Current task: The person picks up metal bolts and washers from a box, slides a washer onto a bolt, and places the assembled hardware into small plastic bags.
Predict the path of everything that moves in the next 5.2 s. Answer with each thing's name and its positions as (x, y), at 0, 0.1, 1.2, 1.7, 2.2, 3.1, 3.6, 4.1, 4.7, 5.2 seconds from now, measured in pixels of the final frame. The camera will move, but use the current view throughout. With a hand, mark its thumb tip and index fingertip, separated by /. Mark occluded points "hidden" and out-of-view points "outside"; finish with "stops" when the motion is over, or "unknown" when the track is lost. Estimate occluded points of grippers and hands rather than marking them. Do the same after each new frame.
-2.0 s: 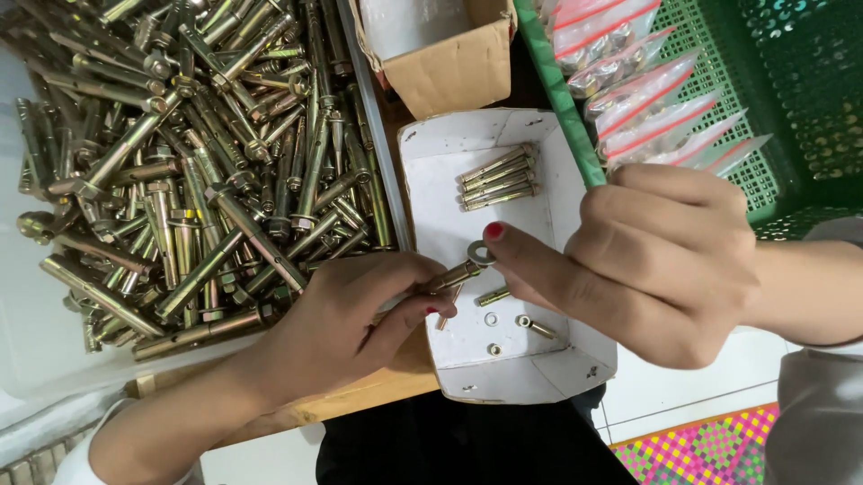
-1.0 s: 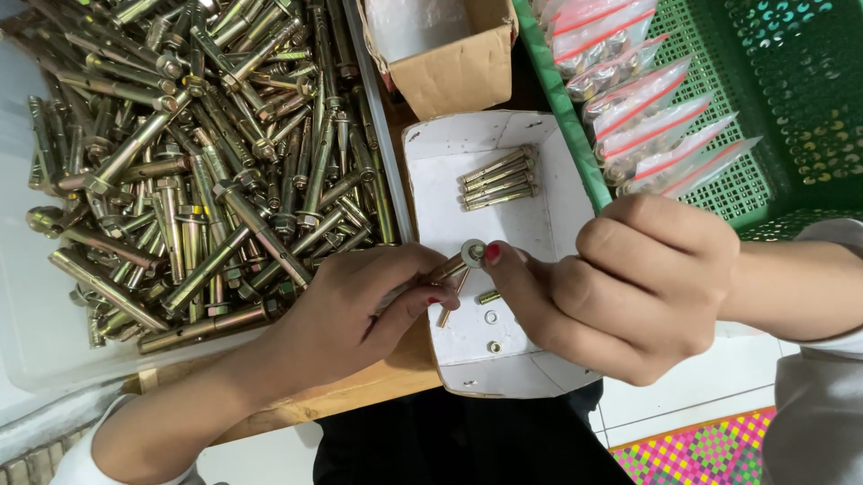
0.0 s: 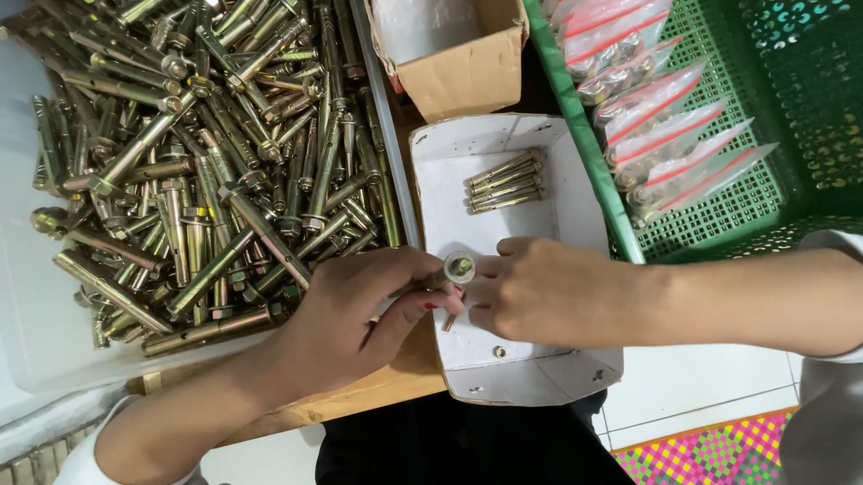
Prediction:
brass sleeve anchor bolt: (440, 279) (442, 282) (436, 286) (466, 283) (471, 284) (478, 289) stops
flat metal washer: (460, 268) (466, 272) (457, 283) (491, 275) (498, 277) (509, 283) (520, 287) (512, 284) stops
small brass hex nut: (499, 352) (499, 352) hidden (515, 251) (521, 271) (524, 283) stops
left hand: (440, 301)/(447, 288) (442, 300)/(450, 286) (435, 303)/(448, 286) (453, 306)/(456, 297) (453, 305)/(459, 298) (455, 307)/(450, 305) stops
right hand: (511, 299)/(507, 312) (510, 305)/(505, 320) (489, 297)/(479, 296) (526, 266)/(509, 239) (532, 287)/(512, 259) (535, 303)/(527, 268) (540, 293)/(529, 279) (545, 309)/(520, 260) (545, 306)/(531, 266) (546, 308)/(528, 268)

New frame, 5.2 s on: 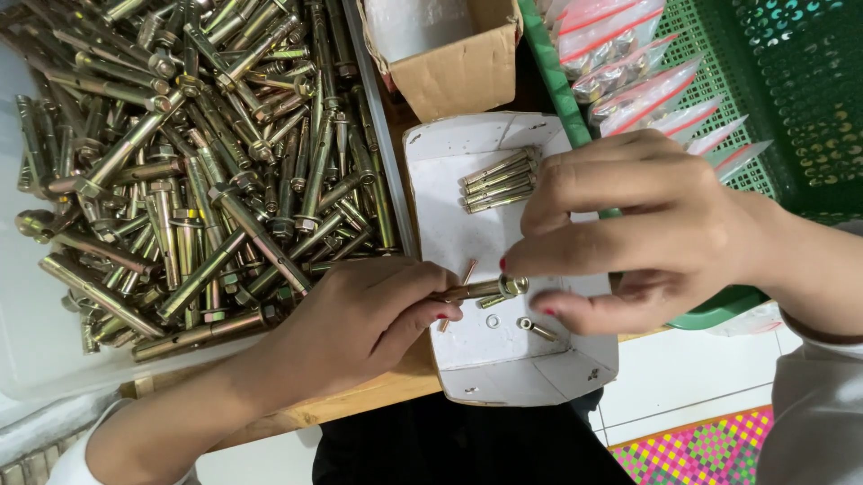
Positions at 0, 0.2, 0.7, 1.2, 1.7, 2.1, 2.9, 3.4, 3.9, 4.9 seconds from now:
right hand: (540, 307)/(521, 267) (540, 320)/(529, 267) (539, 316)/(531, 266) (537, 327)/(528, 267) (537, 319)/(541, 263) (535, 304)/(524, 262) (534, 303)/(532, 259) (524, 286)/(524, 260) (530, 283)/(512, 254) (496, 239)/(554, 243)

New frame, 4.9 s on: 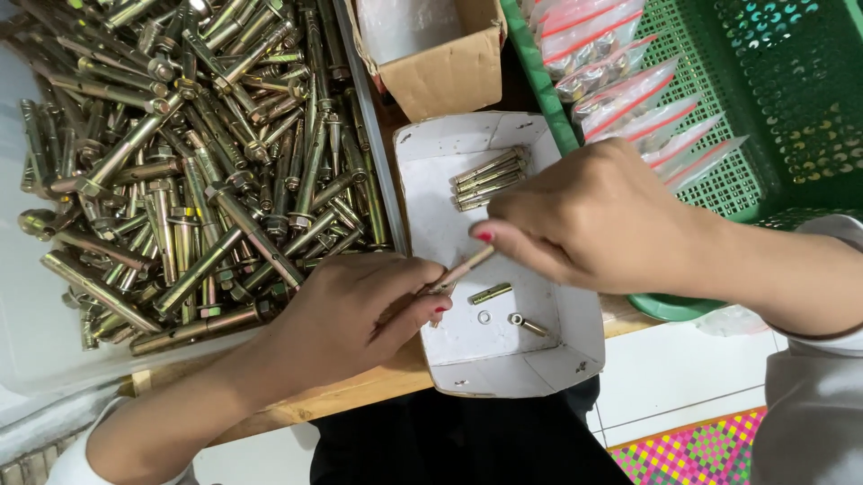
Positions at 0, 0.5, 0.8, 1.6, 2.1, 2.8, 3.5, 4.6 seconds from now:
brass sleeve anchor bolt: (464, 267) (443, 259) (476, 220) (486, 209) hidden hidden hidden (486, 233)
thin copper-coloured bolt: (446, 294) (446, 294) (446, 294) (446, 294) (446, 294) (468, 275) (451, 276) (435, 251)
left hand: (446, 306)/(437, 296) (434, 280)/(430, 257) (448, 296)/(449, 230) (454, 317)/(456, 270) (451, 301)/(450, 299) (447, 284)/(449, 267) (453, 274)/(445, 260) (434, 277)/(433, 259)
right hand: (481, 232)/(538, 237) (464, 239)/(465, 230) (497, 176)/(523, 194) (505, 203)/(501, 208) (481, 252)/(477, 266) (462, 234)/(452, 220) (451, 269)/(436, 179) (477, 262)/(471, 260)

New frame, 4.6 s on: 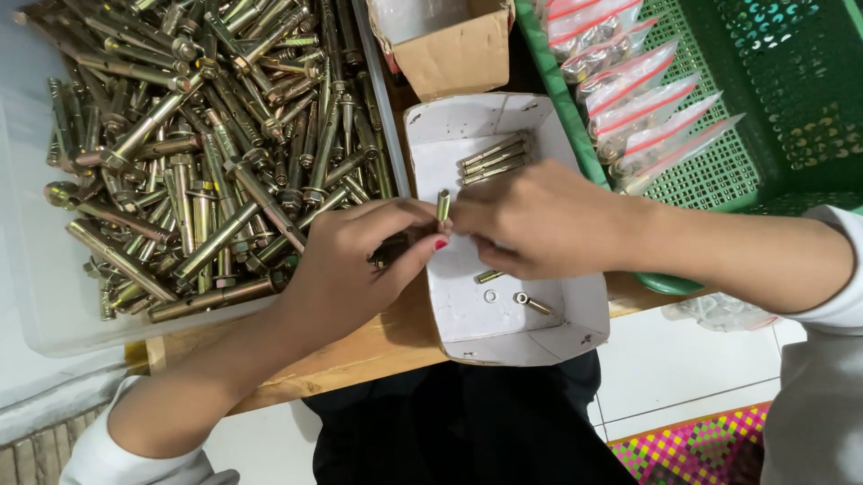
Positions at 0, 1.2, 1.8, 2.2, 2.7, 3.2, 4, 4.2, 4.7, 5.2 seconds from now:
thin copper-coloured bolt: (444, 214) (448, 224) (459, 231) (460, 234) (454, 227) (471, 248) (430, 178) (413, 178) (451, 233) (454, 233)
slotted brass sleeve: (491, 273) (484, 186) (495, 201) (487, 214) (462, 212) (489, 254) (426, 193) (417, 197) (447, 237) (448, 239)
short metal sleeve: (539, 306) (539, 306) (539, 306) (539, 306) (539, 306) (539, 306) (523, 265) (517, 250) (496, 195) (464, 226)
left hand: (441, 242)/(440, 225) (443, 249)/(442, 232) (443, 258)/(450, 238) (440, 258)/(450, 234) (439, 254)/(443, 226) (425, 237)/(446, 220) (411, 219)/(427, 193) (414, 221)/(430, 191) (432, 251)/(449, 225) (436, 256)/(449, 227)
right hand: (482, 234)/(476, 232) (494, 194)/(497, 173) (546, 193)/(543, 195) (534, 198)/(525, 203) (467, 241)/(446, 189) (535, 182)/(543, 183) (531, 298)/(516, 292) (540, 281)/(523, 291) (495, 208)/(505, 185) (468, 246)/(472, 214)

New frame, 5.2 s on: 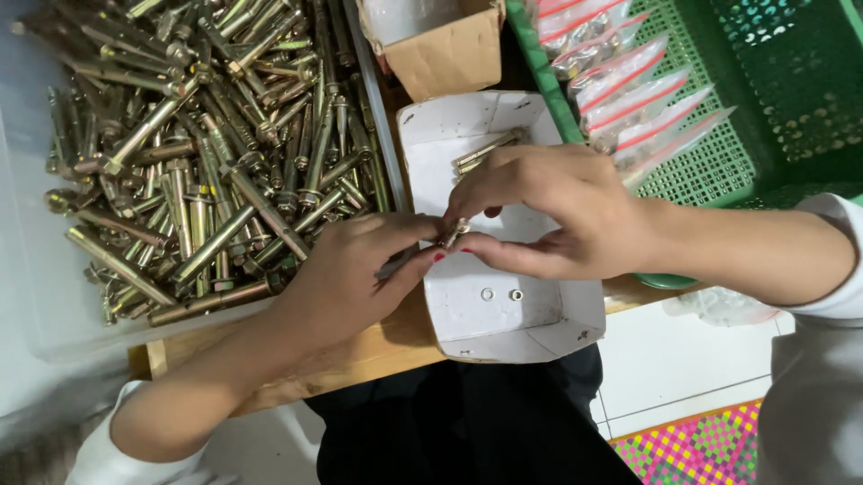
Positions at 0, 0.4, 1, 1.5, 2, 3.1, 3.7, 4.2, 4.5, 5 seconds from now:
thin copper-coloured bolt: (452, 234) (459, 241) (446, 220) (444, 215) (448, 214) (454, 110) (462, 119) (484, 103) (483, 117) (471, 102)
slotted brass sleeve: (446, 240) (454, 250) (443, 229) (440, 226) (444, 223) (455, 125) (459, 134) (481, 119) (480, 131) (470, 116)
short metal sleeve: (458, 226) (463, 231) (449, 209) (449, 205) (452, 205) (455, 99) (465, 106) (489, 88) (487, 105) (474, 89)
thin silver washer: (487, 294) (487, 294) (487, 294) hidden hidden (478, 55) (476, 77) (494, 66) (492, 82) (476, 70)
left hand: (434, 257)/(447, 228) (442, 269)/(447, 232) (441, 247)/(442, 220) (429, 241)/(437, 236) (436, 240)/(444, 227) (455, 154)/(461, 142) (459, 153)/(468, 137) (470, 152)/(478, 134) (472, 158)/(475, 141) (471, 139)/(466, 124)
right hand: (464, 246)/(467, 214) (462, 254)/(461, 210) (488, 267)/(477, 258) (507, 284)/(491, 282) (492, 281)/(493, 287) (487, 68)/(483, 49) (481, 93)/(469, 64) (498, 85)/(488, 57) (497, 97)/(484, 79) (534, 263)/(542, 255)

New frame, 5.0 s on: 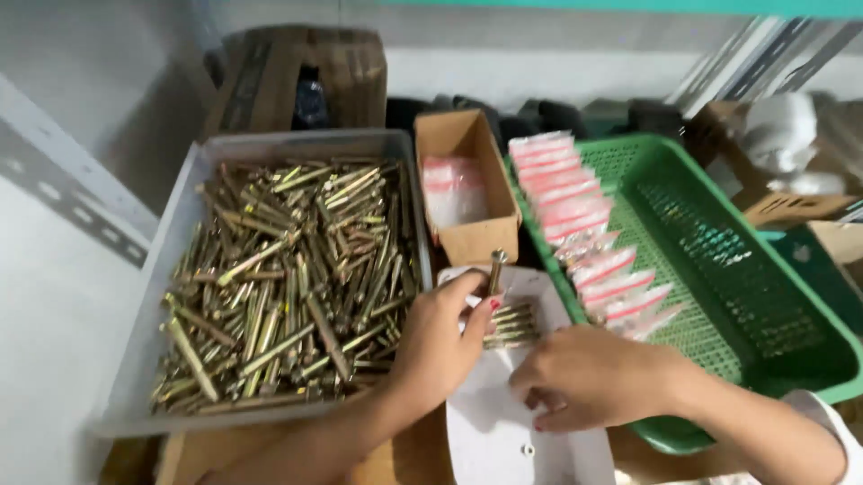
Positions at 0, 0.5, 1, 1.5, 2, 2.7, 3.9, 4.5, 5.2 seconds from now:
thin copper-coloured bolt: (494, 276) (495, 280) (504, 288) (505, 289) (503, 294) (507, 296) stops
slotted brass sleeve: (492, 286) (492, 289) (501, 297) (501, 298) (499, 302) (502, 304) stops
short metal sleeve: (496, 268) (497, 272) (507, 281) (508, 282) (506, 288) (512, 290) (520, 295) stops
thin silver washer: (499, 256) (500, 259) (510, 268) (513, 269) hidden hidden (530, 286) stops
small metal hex nut: (527, 450) (536, 374) (549, 272) (512, 263) (512, 273) (521, 274) (533, 280) stops
left hand: (492, 302)/(489, 291) (491, 305)/(496, 297) (499, 313)/(503, 291) (496, 313)/(500, 296) (492, 316)/(500, 298) (488, 317)/(504, 303) (493, 316)/(511, 310) stops
right hand: (542, 417)/(549, 410) (531, 444)/(528, 441) (546, 274)/(551, 266) (523, 264)/(504, 254) (519, 270)/(504, 269) (518, 272)/(509, 275) (527, 286)/(538, 283) (532, 285)/(539, 280) (539, 277)/(536, 270)

